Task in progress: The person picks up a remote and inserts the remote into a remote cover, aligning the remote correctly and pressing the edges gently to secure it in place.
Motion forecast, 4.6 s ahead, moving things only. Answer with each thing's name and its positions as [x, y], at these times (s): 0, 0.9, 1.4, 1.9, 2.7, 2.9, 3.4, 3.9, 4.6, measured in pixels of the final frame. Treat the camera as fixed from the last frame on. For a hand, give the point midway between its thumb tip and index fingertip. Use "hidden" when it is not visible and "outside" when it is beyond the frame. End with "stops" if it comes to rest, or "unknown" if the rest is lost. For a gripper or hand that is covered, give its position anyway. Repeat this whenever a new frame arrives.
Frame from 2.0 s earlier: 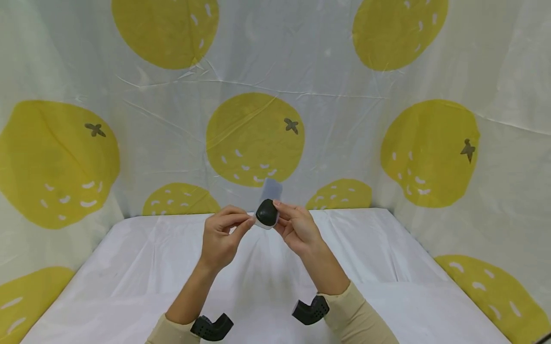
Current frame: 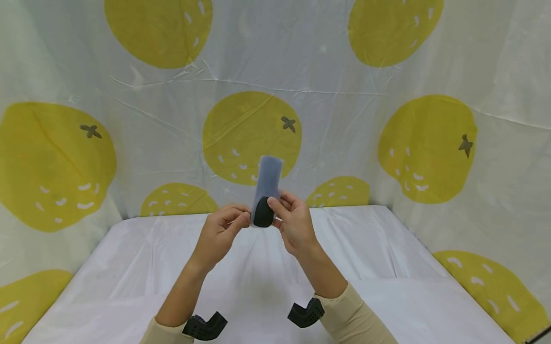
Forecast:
black remote control: [267, 193] [255, 198] [253, 200] [250, 195] [244, 192] [242, 193] [238, 196] [238, 195] [235, 193]
translucent remote cover: [268, 189] [255, 195] [253, 196] [250, 192] [244, 189] [242, 190] [236, 192] stops
left hand: [257, 222] [253, 218] [252, 219] [248, 214] [243, 210] [244, 212] [249, 214] [248, 212] [245, 211]
right hand: [274, 196] [262, 203] [260, 205] [264, 203] [259, 215] stops

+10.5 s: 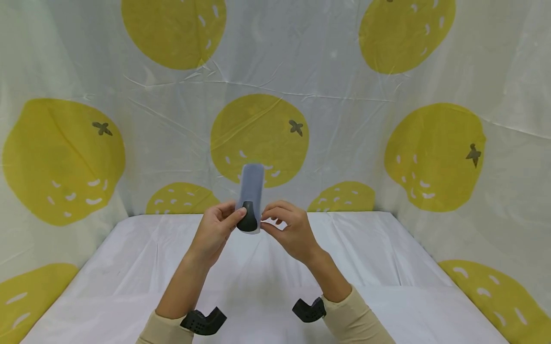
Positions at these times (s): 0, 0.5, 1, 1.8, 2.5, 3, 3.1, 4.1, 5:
black remote control: [250, 199] [253, 202] [255, 212] [260, 212] [258, 211] [259, 212] [259, 212] [257, 216] [254, 216]
translucent remote cover: [251, 197] [253, 199] [256, 208] [258, 222] [257, 220] [255, 219] stops
left hand: [253, 210] [254, 214] [259, 219] [255, 221] [253, 221] [251, 215] [251, 215] [255, 221] [254, 218]
right hand: [266, 224] [264, 219] [264, 218] [271, 212] [268, 213] [268, 216] [267, 216] stops

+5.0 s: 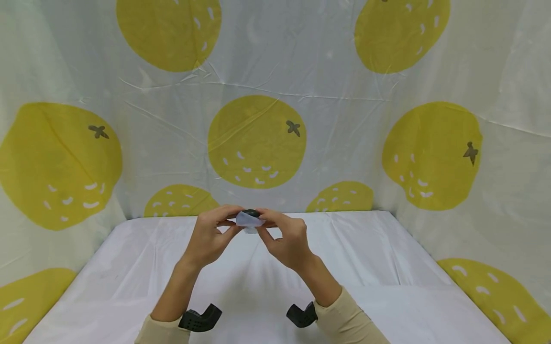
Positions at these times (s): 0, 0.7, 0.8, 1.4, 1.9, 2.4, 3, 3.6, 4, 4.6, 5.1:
black remote control: [251, 217] [251, 217] [250, 216] [249, 218] [249, 221] [254, 222] [262, 213] [260, 204] [261, 203] [260, 205] [258, 209]
translucent remote cover: [249, 222] [248, 223] [248, 222] [247, 223] [249, 223] [254, 224] [262, 213] [260, 204] [261, 203] [260, 205] [258, 209]
left hand: [251, 220] [252, 220] [251, 220] [253, 221] [253, 223] [255, 224] [263, 223] [256, 206] [256, 208] [256, 216] [256, 216]
right hand: [263, 221] [263, 218] [263, 218] [265, 220] [264, 219] [268, 216] [269, 212] stops

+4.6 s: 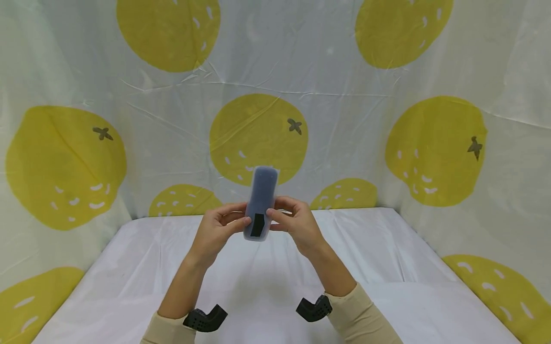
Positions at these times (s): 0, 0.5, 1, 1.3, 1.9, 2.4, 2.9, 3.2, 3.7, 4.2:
black remote control: [261, 204] [259, 207] [258, 214] [255, 214] [256, 211] [258, 208] [269, 212] [268, 216] stops
translucent remote cover: [261, 204] [259, 207] [258, 214] [255, 214] [256, 211] [258, 208] [269, 212] [268, 216] stops
left hand: [257, 214] [257, 215] [254, 216] [250, 214] [254, 214] [260, 214] [267, 220] [264, 217] [267, 222] [266, 223]

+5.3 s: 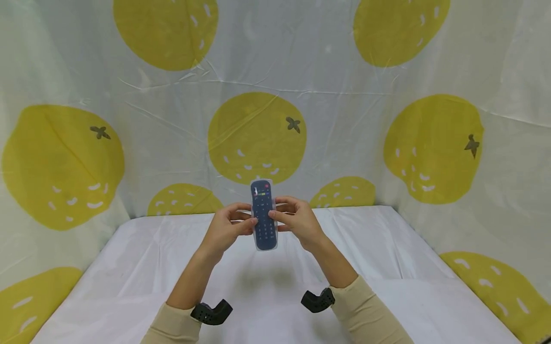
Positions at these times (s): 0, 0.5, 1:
black remote control: [263, 215] [268, 215] [279, 216]
translucent remote cover: [263, 215] [268, 215] [279, 216]
left hand: [261, 215] [266, 215] [277, 216]
right hand: [276, 208] [280, 208] [290, 210]

